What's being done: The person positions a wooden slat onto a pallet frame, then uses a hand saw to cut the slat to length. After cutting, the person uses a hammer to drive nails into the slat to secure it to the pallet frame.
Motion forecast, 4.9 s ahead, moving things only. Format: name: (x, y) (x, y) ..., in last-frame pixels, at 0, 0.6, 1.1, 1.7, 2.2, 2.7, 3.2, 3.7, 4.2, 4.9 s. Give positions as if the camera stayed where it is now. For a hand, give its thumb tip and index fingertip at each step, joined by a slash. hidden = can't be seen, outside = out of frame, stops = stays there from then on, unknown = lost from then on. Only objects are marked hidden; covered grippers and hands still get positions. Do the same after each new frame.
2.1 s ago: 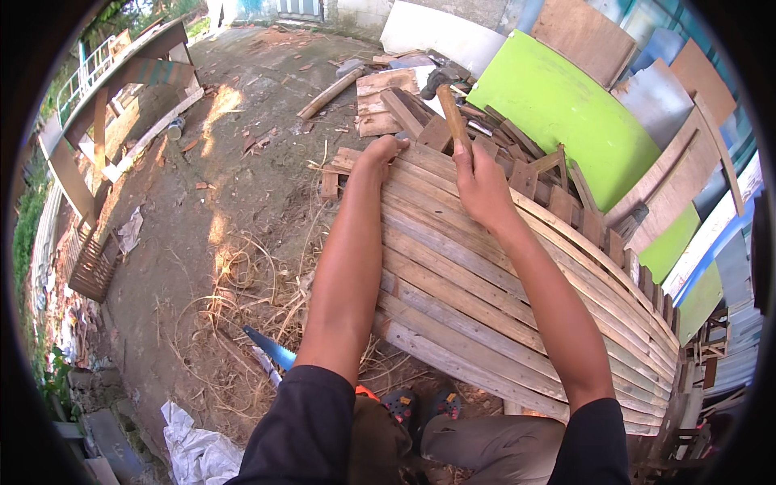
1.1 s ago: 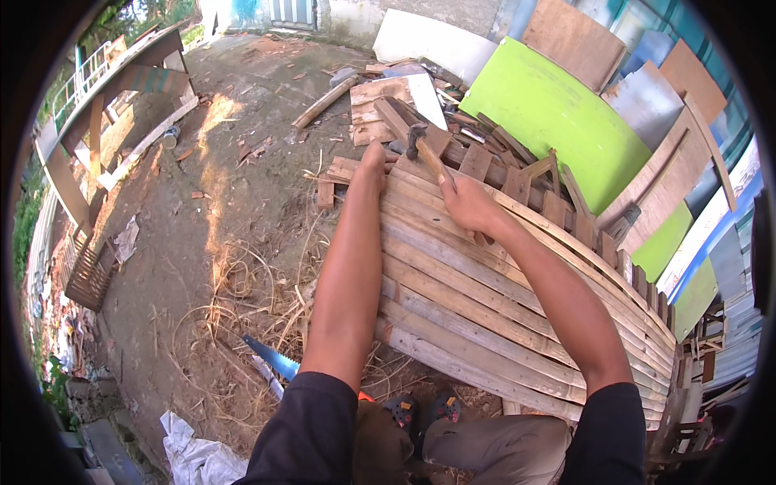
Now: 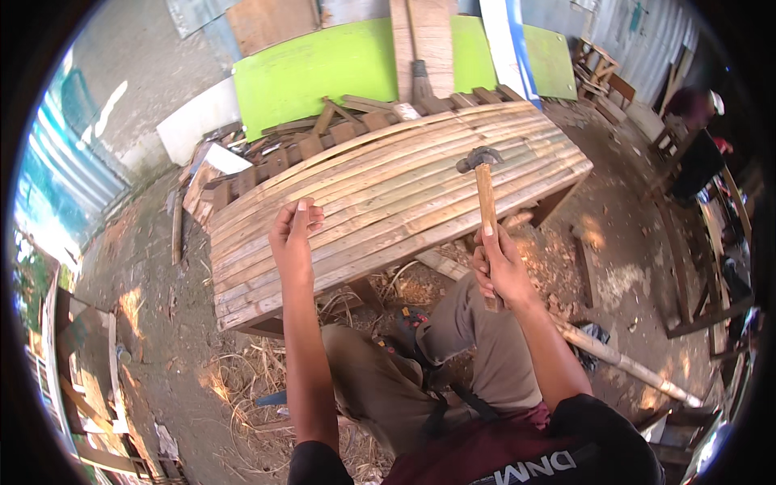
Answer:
claw hammer with wooden handle: (486, 206) (567, 389) (554, 390) (554, 390) (558, 388) (570, 374) (585, 322) (446, 240) (310, 201) (299, 142)
left hand: (301, 203)/(311, 203) (573, 365)/(567, 362) (543, 354)/(534, 353) (541, 352)/(532, 350) (547, 354)/(539, 352) (565, 362)/(555, 358) (581, 338)/(578, 326) (419, 279)/(421, 267) (304, 239)/(313, 238) (263, 194)/(262, 193)
right hand: (487, 228)/(473, 243) (557, 394)/(558, 398) (527, 357)/(528, 355) (529, 359)/(530, 356) (546, 383)/(548, 384) (556, 375)/(557, 378) (569, 327)/(567, 328) (432, 283)/(434, 269) (319, 240)/(320, 232) (307, 157)/(314, 146)

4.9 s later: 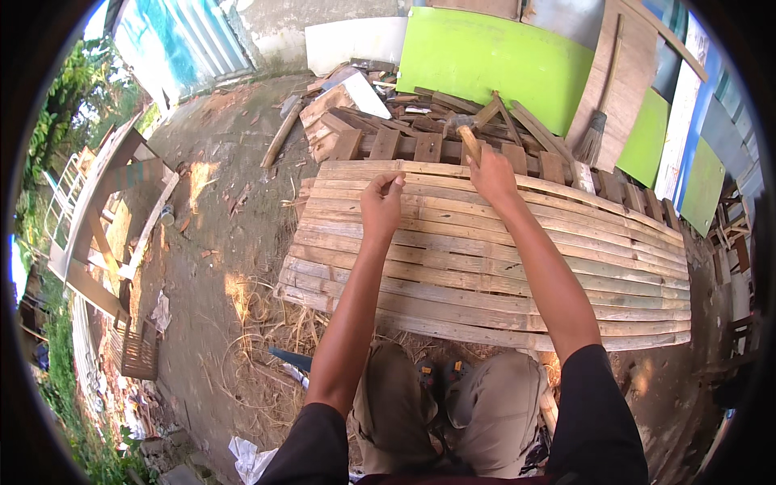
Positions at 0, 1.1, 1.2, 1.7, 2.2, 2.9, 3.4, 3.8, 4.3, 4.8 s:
claw hammer with wooden handle: (472, 145) (513, 153) (543, 159) (580, 184) (599, 183) (595, 189) (588, 197) stops
long bamboo slat: (555, 190) (559, 193) (564, 194) (560, 192) (566, 195) (566, 204) (561, 216) (563, 215) (567, 211) (567, 208)
left hand: (403, 179)/(401, 175) (412, 156)/(410, 157) (411, 157)/(410, 158) (557, 183)/(555, 176) (567, 194)/(564, 187) (569, 201)/(568, 194) (568, 207)/(567, 199) (559, 187)/(559, 182) (562, 194)/(562, 189) (578, 194)/(578, 190)
right hand: (469, 163)/(481, 156) (510, 167)/(523, 163) (538, 173)/(550, 169) (575, 194)/(587, 194) (585, 193)/(594, 192) (584, 201)/(593, 193) (578, 211)/(590, 203) stops

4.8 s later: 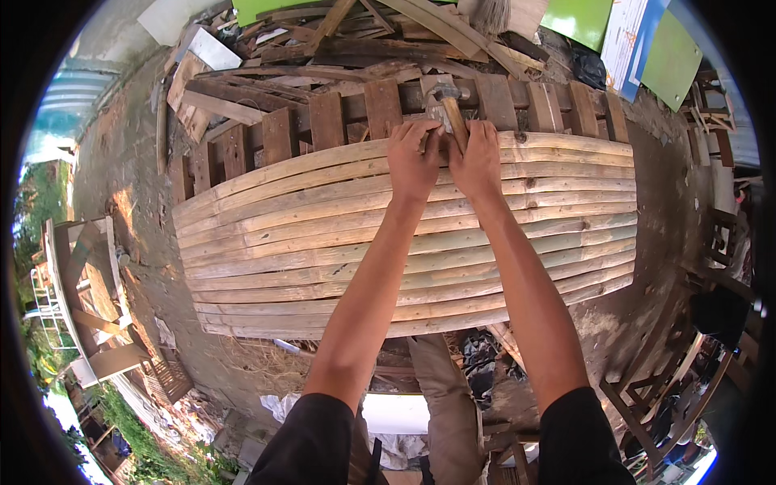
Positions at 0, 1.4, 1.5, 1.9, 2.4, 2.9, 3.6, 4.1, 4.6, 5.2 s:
claw hammer with wooden handle: (457, 124) (477, 160) (475, 159) (480, 166) (490, 163) (481, 166) (495, 164) (508, 165) (514, 229) (501, 166)
left hand: (435, 127)/(435, 121) (447, 143)/(444, 138) (447, 142)/(444, 137) (445, 145)/(444, 137) (444, 146)/(446, 137) (446, 144)/(447, 136) (445, 144)/(447, 136) (449, 145)/(449, 136) (470, 174)/(433, 130) (471, 176)/(433, 132)
right hand: (449, 136)/(466, 126) (470, 172)/(480, 169) (469, 172)/(478, 169) (473, 181)/(481, 176) (479, 175)/(489, 166) (477, 181)/(486, 173) (477, 175)/(486, 177) (490, 170)/(495, 182) (509, 232)/(498, 237) (493, 174)/(490, 182)

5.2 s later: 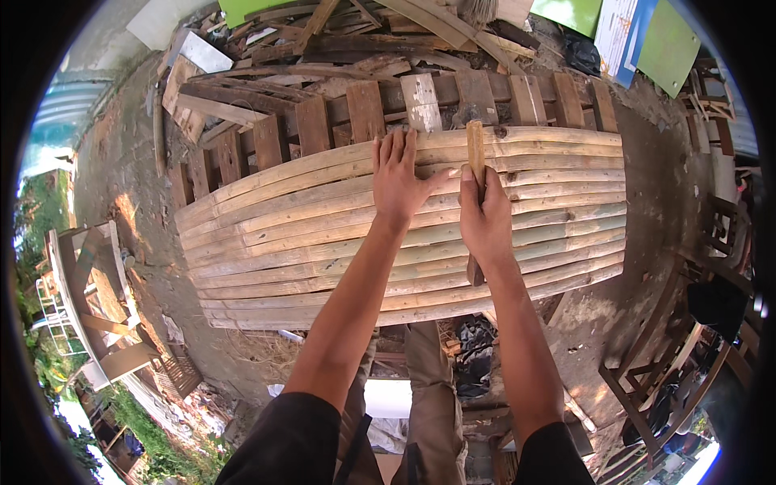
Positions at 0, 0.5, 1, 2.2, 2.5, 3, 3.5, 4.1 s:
claw hammer with wooden handle: (477, 164) (465, 158) (481, 144) (449, 151) (456, 151) (454, 143) (455, 145) (464, 147)
right hand: (468, 172)/(468, 179) (465, 161)/(459, 174) (478, 151)/(463, 167) (451, 168)/(463, 177) (455, 164)/(469, 172) (451, 165)/(468, 170) (452, 171)/(468, 174) (458, 169)/(471, 172)

